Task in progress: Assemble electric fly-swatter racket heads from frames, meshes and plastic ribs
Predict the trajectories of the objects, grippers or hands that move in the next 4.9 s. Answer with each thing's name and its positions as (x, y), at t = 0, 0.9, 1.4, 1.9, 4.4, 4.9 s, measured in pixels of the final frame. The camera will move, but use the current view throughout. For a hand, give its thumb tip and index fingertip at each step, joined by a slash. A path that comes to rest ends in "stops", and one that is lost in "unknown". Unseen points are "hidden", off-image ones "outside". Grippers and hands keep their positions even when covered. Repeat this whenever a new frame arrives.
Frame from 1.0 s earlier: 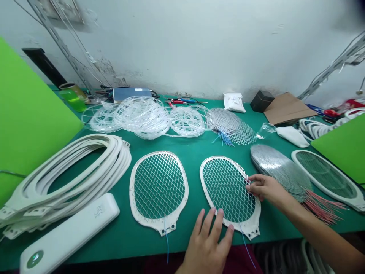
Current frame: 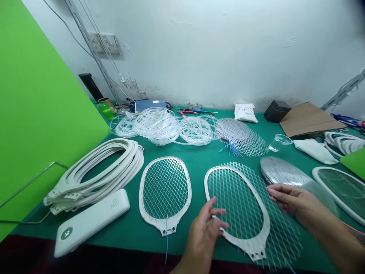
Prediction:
coarse metal mesh with blue wire: (254, 213) (233, 201) (233, 201) (231, 200) (230, 204) (230, 204)
translucent plastic rib insert: hidden hidden hidden hidden (153, 124) (167, 224)
left hand: (216, 217)/(220, 204) (231, 250)/(232, 240) (236, 256)/(233, 243) (244, 266)/(238, 244) (151, 121)/(148, 116) outside
right hand: (266, 190)/(263, 191) (248, 188)/(249, 192) (250, 186)/(254, 183) (235, 211)/(227, 192) unknown

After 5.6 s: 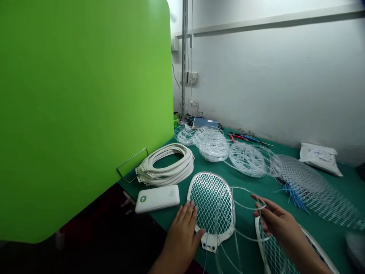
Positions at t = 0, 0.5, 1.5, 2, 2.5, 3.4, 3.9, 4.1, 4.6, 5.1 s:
translucent plastic rib insert: (240, 230) (233, 222) (225, 212) (234, 207) (228, 216) (228, 218) (226, 218) (226, 215) (225, 211) (225, 211)
left hand: (203, 232)/(202, 208) (204, 204)/(205, 201) (206, 201)/(202, 195) (242, 246)/(231, 199) (208, 198)/(204, 188) (204, 195)/(206, 187) (205, 199)/(207, 194) (220, 235)/(223, 233) (219, 260)/(220, 259) (219, 259)/(223, 257)
right hand: (257, 203)/(254, 196) (243, 193)/(243, 188) (237, 185)/(237, 184) (265, 201)/(254, 186) (235, 182)/(232, 181) (238, 187)/(226, 181) (233, 187)/(224, 182) (233, 191)/(228, 183) (230, 253)/(224, 249) (229, 252)/(226, 253)

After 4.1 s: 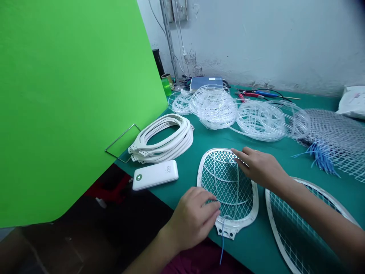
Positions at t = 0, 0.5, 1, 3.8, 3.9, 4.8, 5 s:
translucent plastic rib insert: (227, 186) (226, 183) (226, 183) (220, 176) stops
translucent plastic rib insert: hidden hidden hidden hidden outside outside (360, 218)
left hand: (218, 209)/(222, 207) (217, 230)/(219, 229) (218, 230)/(221, 228) unknown
right hand: (236, 161)/(231, 152) (230, 223)/(224, 219) (228, 223)/(226, 223) unknown

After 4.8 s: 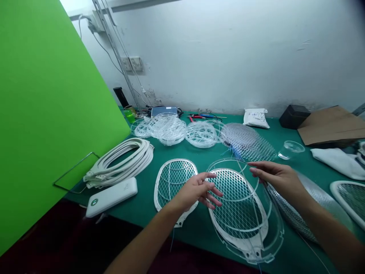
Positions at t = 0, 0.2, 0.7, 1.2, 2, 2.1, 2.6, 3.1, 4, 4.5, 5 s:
translucent plastic rib insert: (244, 209) (231, 181) (247, 211) (238, 217) (229, 213) (231, 199) (233, 198) (269, 198) (237, 204) stops
left hand: (217, 183)/(219, 177) (204, 169)/(205, 164) (219, 236)/(244, 235) (200, 201)/(210, 207) (189, 169)/(205, 176) (198, 173)/(205, 174) (212, 187)/(210, 180) (225, 189)/(232, 183) (210, 178)/(212, 170) (210, 179)/(214, 173) (210, 179)/(214, 174)
right hand: (251, 169)/(248, 164) (259, 165)/(256, 160) (269, 199)/(260, 186) (273, 204)/(253, 210) (253, 201)/(247, 196) (256, 195)/(251, 190) (253, 192)/(250, 192) (240, 242)/(227, 225) (246, 181)/(238, 168) stops

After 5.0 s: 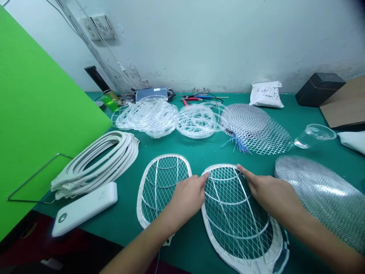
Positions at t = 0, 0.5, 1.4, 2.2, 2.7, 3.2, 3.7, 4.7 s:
translucent plastic rib insert: (242, 213) (242, 215) (241, 214) (241, 214) (235, 212) (235, 212) (235, 213) (233, 206)
left hand: (205, 183)/(210, 174) (207, 184)/(212, 173) (217, 173)/(219, 168) (215, 168)/(217, 165) (214, 170)/(213, 171) (214, 169)/(218, 167) (216, 169)/(214, 172) (219, 170)/(215, 167)
right hand: (250, 180)/(239, 165) (249, 180)/(238, 166) (255, 183)/(238, 167) (250, 183)/(238, 166) (225, 168)/(221, 168) (226, 167)/(219, 168) (225, 166)/(223, 174) (218, 161)/(223, 163)

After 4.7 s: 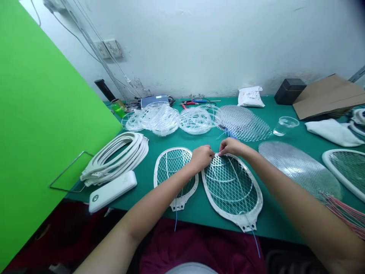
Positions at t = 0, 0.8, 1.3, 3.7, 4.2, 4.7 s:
fine metal mesh with red wire: hidden hidden hidden (292, 165) (302, 174) (265, 197)
left hand: (216, 155)/(213, 153) (235, 220)/(239, 216) (236, 221)/(241, 215) (218, 213)/(221, 204) (243, 182)/(254, 189) (248, 202)/(246, 193)
right hand: (215, 149)/(219, 150) (251, 219)/(240, 209) (248, 217)/(239, 213) (323, 189)/(319, 193) (322, 191)/(317, 192) (292, 204)/(286, 197)

